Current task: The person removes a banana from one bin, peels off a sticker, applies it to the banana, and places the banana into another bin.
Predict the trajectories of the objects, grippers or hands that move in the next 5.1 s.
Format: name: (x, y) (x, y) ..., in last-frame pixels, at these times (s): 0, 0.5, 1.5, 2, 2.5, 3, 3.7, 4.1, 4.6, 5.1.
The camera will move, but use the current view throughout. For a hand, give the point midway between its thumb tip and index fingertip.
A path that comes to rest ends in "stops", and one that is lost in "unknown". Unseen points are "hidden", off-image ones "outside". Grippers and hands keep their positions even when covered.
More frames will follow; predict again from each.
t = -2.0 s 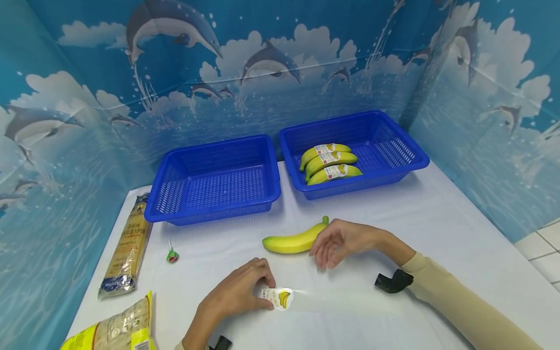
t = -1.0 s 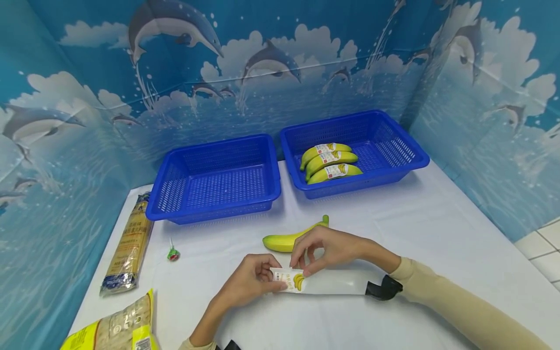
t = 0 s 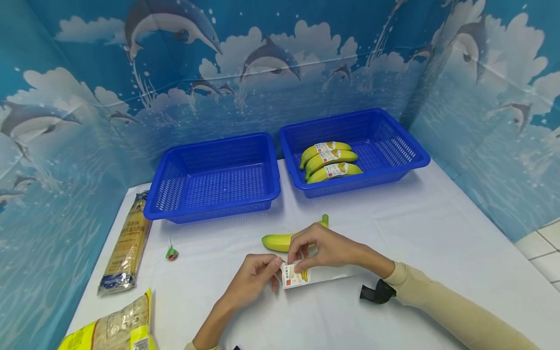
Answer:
yellow banana: (293, 241) (293, 241) (293, 241) (293, 241) (297, 241) (299, 241) (299, 241) (301, 240) (302, 242) (308, 248)
white sticker with banana picture: (297, 274) (297, 273) (303, 257) (303, 241) (300, 239) (301, 240) (301, 240) (302, 240) (303, 242) (308, 248)
left hand: (292, 268) (293, 269) (292, 281) (287, 273) (291, 243) (300, 240) (300, 244) (300, 244) (297, 246) (301, 247)
right hand: (300, 269) (304, 269) (309, 249) (305, 234) (302, 232) (302, 233) (314, 237) stops

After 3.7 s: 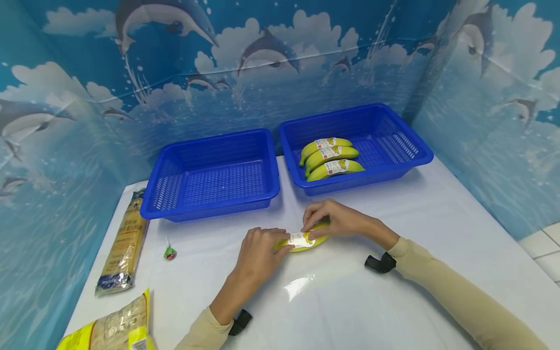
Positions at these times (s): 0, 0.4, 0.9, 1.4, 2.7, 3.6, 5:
yellow banana: (298, 241) (300, 240) (302, 241) (308, 248) (352, 216) (350, 148) (361, 145)
white sticker with banana picture: (301, 239) (302, 239) (303, 241) (308, 247) (352, 216) (349, 145) (358, 143)
left hand: (300, 243) (300, 243) (296, 245) (301, 247) (305, 194) (306, 183) (305, 182)
right hand: (314, 237) (317, 239) (317, 240) (315, 238) (357, 205) (358, 138) (372, 139)

